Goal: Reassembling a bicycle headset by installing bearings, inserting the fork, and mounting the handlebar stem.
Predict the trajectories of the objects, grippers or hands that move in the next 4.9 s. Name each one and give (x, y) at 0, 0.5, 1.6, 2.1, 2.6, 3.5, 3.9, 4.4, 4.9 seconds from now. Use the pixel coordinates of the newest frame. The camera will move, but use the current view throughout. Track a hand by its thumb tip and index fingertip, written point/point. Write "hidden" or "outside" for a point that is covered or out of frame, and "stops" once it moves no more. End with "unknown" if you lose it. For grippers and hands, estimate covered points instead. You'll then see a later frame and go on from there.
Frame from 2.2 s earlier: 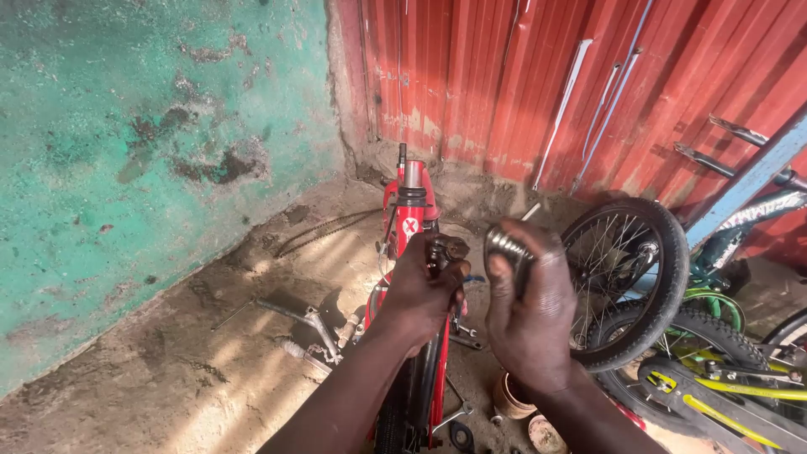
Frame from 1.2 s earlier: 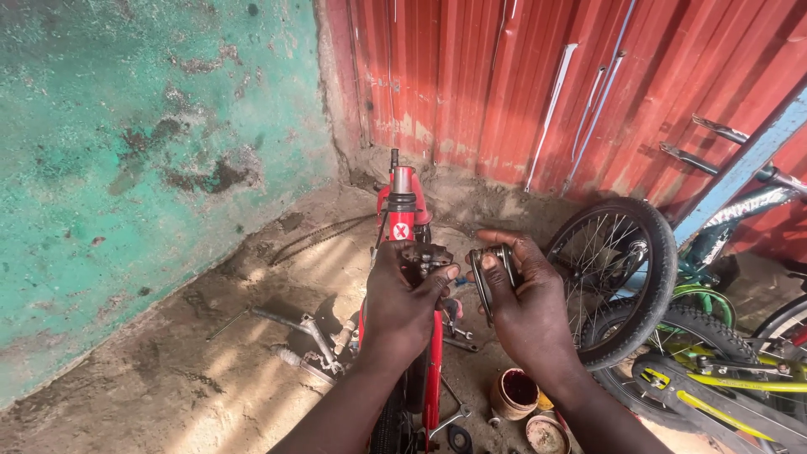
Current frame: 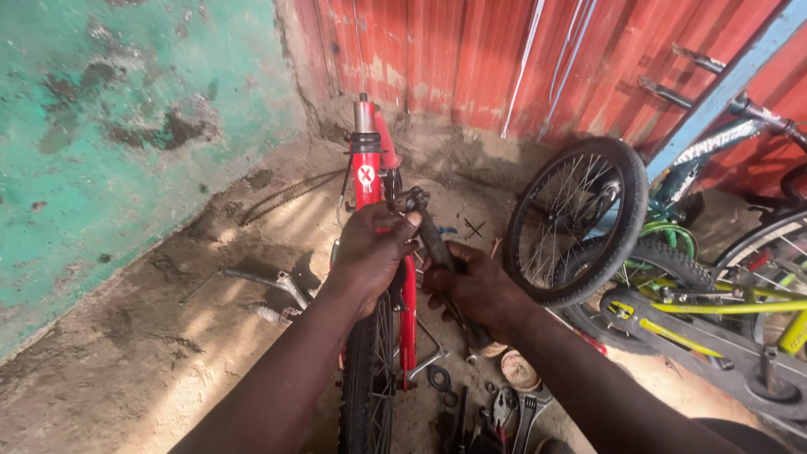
black metal post with clamp: (444, 267) (486, 334) (429, 394) stops
red bicycle frame with fork and front wheel: (369, 221) (369, 221) (376, 231) (377, 231) (374, 232) (372, 231) (373, 238) (370, 234) (369, 230)
left hand: (423, 212)/(404, 207) (405, 267)/(404, 257) (352, 245)/(352, 242) (343, 250)/(348, 244) (346, 210)/(352, 227) (352, 155)/(351, 158) (339, 154)/(347, 144) (383, 132)/(375, 120) (374, 98)/(366, 100)
right hand: (424, 275)/(424, 269) (474, 344)/(475, 342) (396, 262)/(390, 253) (404, 270)/(395, 258) (398, 267)/(389, 261) (416, 207)/(405, 212) (399, 167)/(393, 173) (411, 183)/(414, 178) (464, 234)/(473, 222)

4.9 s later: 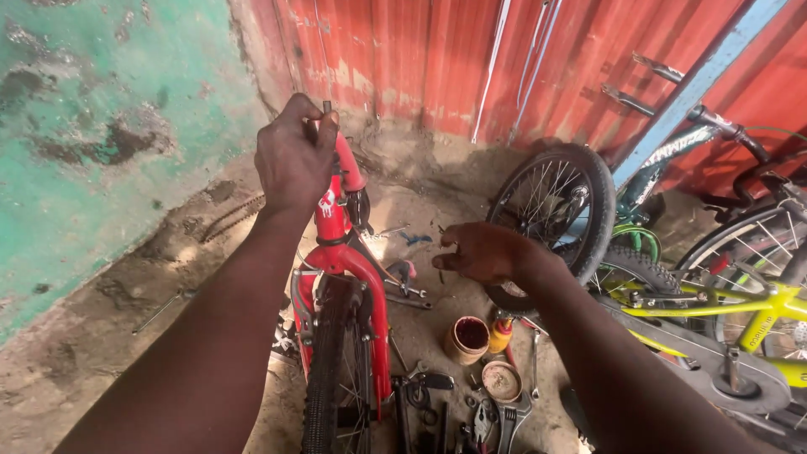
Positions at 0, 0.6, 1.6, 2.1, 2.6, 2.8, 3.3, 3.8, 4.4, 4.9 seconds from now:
thin headset washer ring: (427, 416) (427, 416) hidden hidden hidden hidden hidden (428, 232) (331, 99) (294, 93)
flat black ring bracket: (417, 395) (417, 395) hidden hidden hidden hidden hidden hidden (285, 158) (264, 144)
left hand: (329, 119)/(321, 121) (323, 122)/(326, 129) (429, 385)/(426, 372) unknown
right hand: (432, 261)/(443, 245) (439, 296)/(447, 277) (470, 323)/(475, 329) (438, 364)/(431, 344) (439, 385)/(443, 382) (443, 400)/(443, 413) (434, 421)/(441, 412) (424, 245)/(423, 252) (333, 117)/(334, 94) (306, 107)/(296, 93)

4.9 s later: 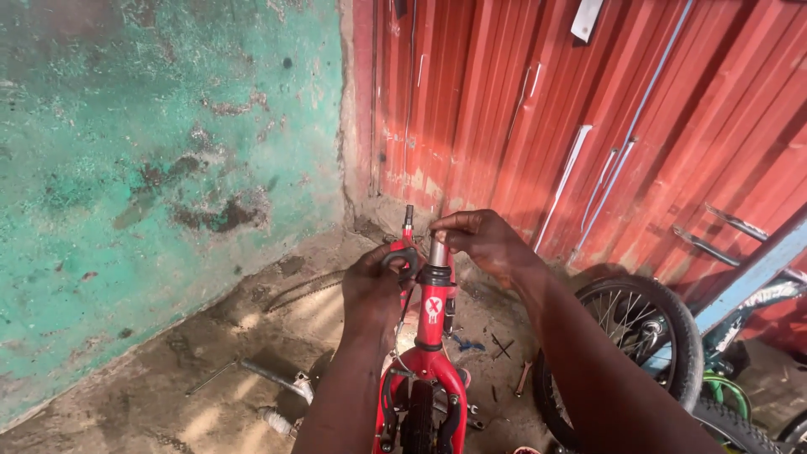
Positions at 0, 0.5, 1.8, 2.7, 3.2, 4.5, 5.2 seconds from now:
thin headset washer ring: (440, 233) (441, 233) (442, 266) hidden hidden hidden hidden
flat black ring bracket: (400, 262) (409, 265) (417, 254) (440, 243) (437, 256) (439, 239) (444, 237)
left hand: (397, 259)/(399, 242) (407, 262)/(406, 251) (413, 255)/(413, 245) (432, 235)/(443, 240) (424, 258)/(424, 249) (440, 265)/(436, 262) (449, 251)/(441, 235)
right hand: (439, 239)/(431, 227) (443, 238)/(431, 227) (452, 263)/(443, 240) (460, 254)/(452, 239) (456, 278)/(446, 267) (459, 252)/(456, 240) (463, 264)/(460, 259)

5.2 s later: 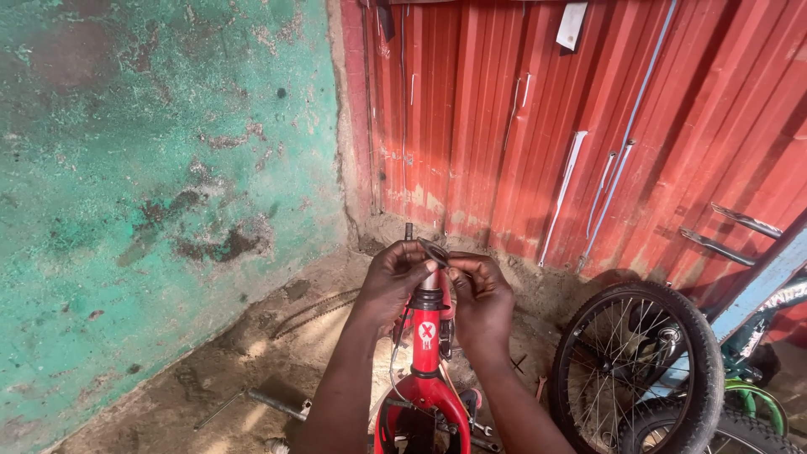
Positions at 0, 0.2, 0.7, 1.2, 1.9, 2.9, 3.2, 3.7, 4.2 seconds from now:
flat black ring bracket: (434, 252) (436, 254) (429, 256) (432, 254) (433, 256) (430, 274) (432, 278) (438, 279) (444, 279)
left hand: (440, 266)/(431, 251) (434, 271)/(431, 248) (436, 275)/(435, 250) (430, 271)/(427, 262) (443, 265)/(440, 267) (390, 281)/(413, 272) (403, 272)/(420, 285) (469, 277)/(458, 271) (474, 292)/(415, 268)
right hand: (454, 279)/(450, 274) (450, 271)/(447, 266) (450, 275)/(438, 271) (453, 268)/(449, 261) (464, 264)/(457, 256) (471, 288)/(444, 273) (462, 303)/(448, 283) (467, 328)/(457, 298) (499, 324)/(497, 314)

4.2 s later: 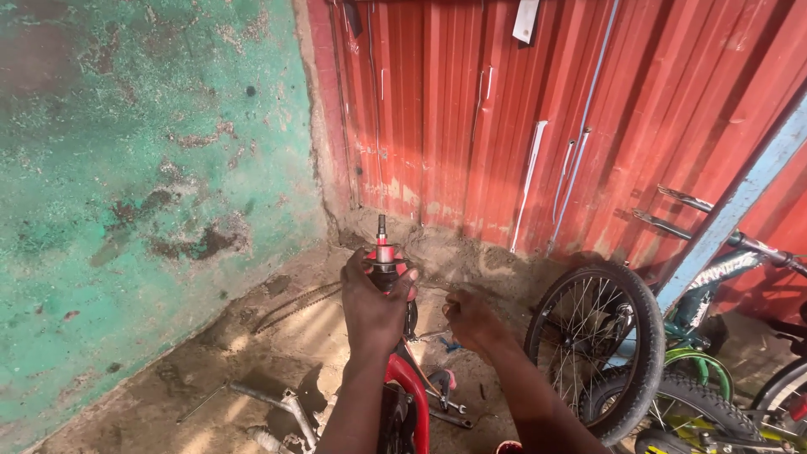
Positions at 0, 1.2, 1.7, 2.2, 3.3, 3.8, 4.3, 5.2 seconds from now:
red bicycle frame with fork and front wheel: (390, 359) (381, 364) (382, 366) (389, 365) (399, 361) (381, 356) (381, 356) (373, 358)
black handlebar with red grips and stem: hidden (481, 328) (486, 246) (478, 233) (459, 182) (426, 168) (459, 165) (447, 193)
left hand: (412, 271)/(361, 252) (398, 276)/(379, 257) (407, 283)/(386, 261) (409, 284)/(385, 262) (405, 278)/(377, 247) (373, 272)/(370, 290) (366, 257)/(358, 279) (387, 256)/(386, 286)
right hand: (450, 304)/(451, 295) (500, 282)/(488, 288) (505, 226)/(489, 214) (460, 233)/(451, 255) (453, 150)/(440, 155) (413, 136)/(398, 153) (457, 146)/(439, 148) (429, 170)/(439, 190)

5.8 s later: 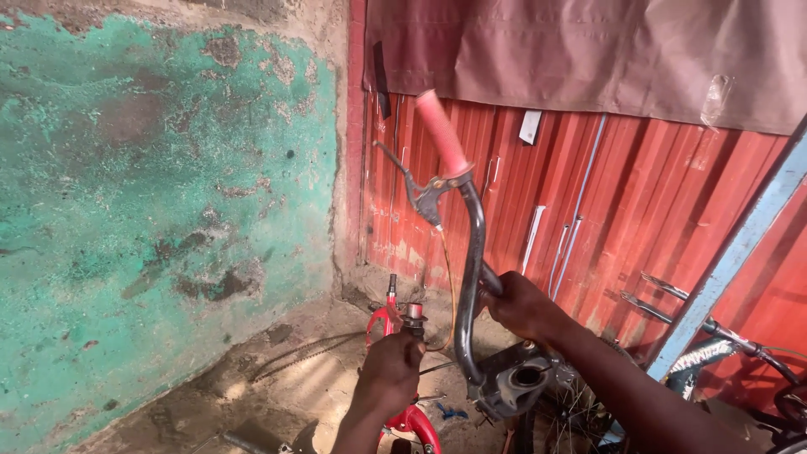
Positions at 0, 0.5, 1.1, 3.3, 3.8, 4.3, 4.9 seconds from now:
red bicycle frame with fork and front wheel: (409, 414) (395, 364) (378, 369) hidden (441, 414) (383, 416) (436, 428)
black handlebar with red grips and stem: (507, 315) (491, 327) (464, 326) (520, 331) (536, 323) (528, 351) (485, 283)
left hand: (415, 346)/(424, 357) (414, 340)/(476, 373) (397, 335)/(437, 353) unknown
right hand: (482, 299)/(492, 315) (445, 305)/(456, 326) (493, 304)/(485, 297) (515, 283)/(513, 283) (530, 277)/(498, 262) (538, 311)/(524, 307) (508, 269)/(501, 267)

